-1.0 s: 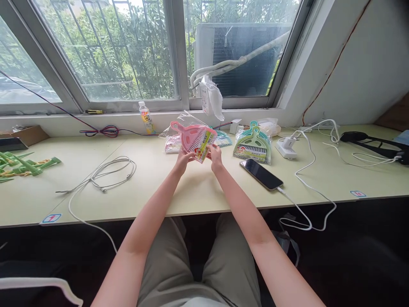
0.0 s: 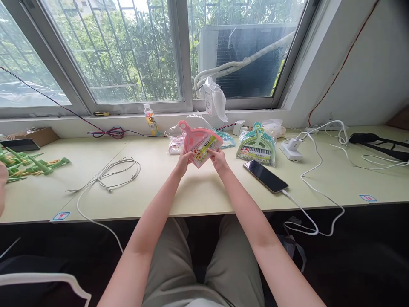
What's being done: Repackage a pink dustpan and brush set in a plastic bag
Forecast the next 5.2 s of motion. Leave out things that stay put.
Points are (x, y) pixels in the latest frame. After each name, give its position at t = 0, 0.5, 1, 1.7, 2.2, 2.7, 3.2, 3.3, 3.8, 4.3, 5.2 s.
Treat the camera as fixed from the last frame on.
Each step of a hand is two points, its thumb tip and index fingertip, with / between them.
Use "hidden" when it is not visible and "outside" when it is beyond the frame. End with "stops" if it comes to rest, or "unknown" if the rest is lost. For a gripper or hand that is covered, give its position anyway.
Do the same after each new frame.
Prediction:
pink dustpan and brush set in clear plastic bag: (202, 144) (203, 145) (203, 147) (203, 147) (192, 154) (190, 153) (201, 144) (201, 144) (207, 142) (207, 143) (204, 142)
left hand: (196, 153)/(194, 142) (197, 154)/(198, 145) (194, 158)/(199, 146) (199, 156)/(204, 153) (195, 155)/(199, 145) (196, 154)/(200, 142) (187, 145)/(171, 137) (185, 144)/(172, 141) (207, 153)/(210, 151) (204, 152)/(204, 146) (199, 153)/(195, 146)
right hand: (207, 148)/(212, 144) (207, 150)/(211, 146) (206, 151)/(211, 147) (205, 151)/(210, 147) (196, 155)/(200, 150) (196, 155)/(198, 151) (207, 148)/(211, 145) (207, 148)/(211, 145) (212, 148)/(216, 145) (213, 147)/(216, 145) (211, 151)/(213, 147)

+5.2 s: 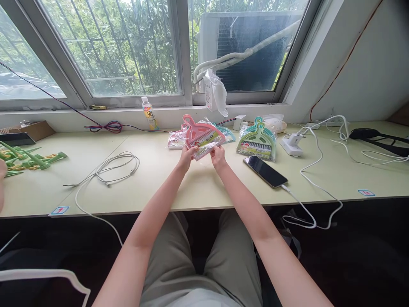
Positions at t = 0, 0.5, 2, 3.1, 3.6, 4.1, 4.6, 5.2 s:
pink dustpan and brush set in clear plastic bag: (203, 137) (204, 137) (202, 139) (190, 146) (193, 147) (195, 147) (196, 147) (197, 143)
left hand: (199, 148)/(195, 141) (199, 147)/(195, 140) (197, 147)/(194, 142) (183, 152)/(185, 148) (187, 154)/(190, 150) (190, 155)/(192, 150) (191, 156)/(191, 148) (189, 147)/(187, 137)
right hand: (211, 146)/(213, 142) (211, 145)/(213, 141) (225, 137)/(219, 138) (207, 148)/(207, 146) (210, 140)/(208, 138) (212, 142)/(208, 142) (210, 145)/(217, 133) (210, 146)/(211, 144)

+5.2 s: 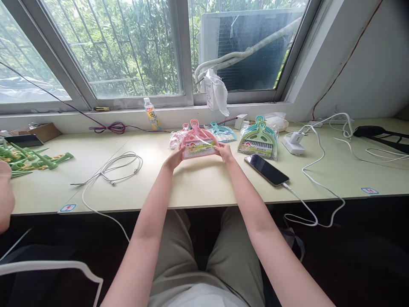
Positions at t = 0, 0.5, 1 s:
left hand: (190, 146)/(189, 136) (191, 151)/(186, 141) (206, 159)/(209, 148)

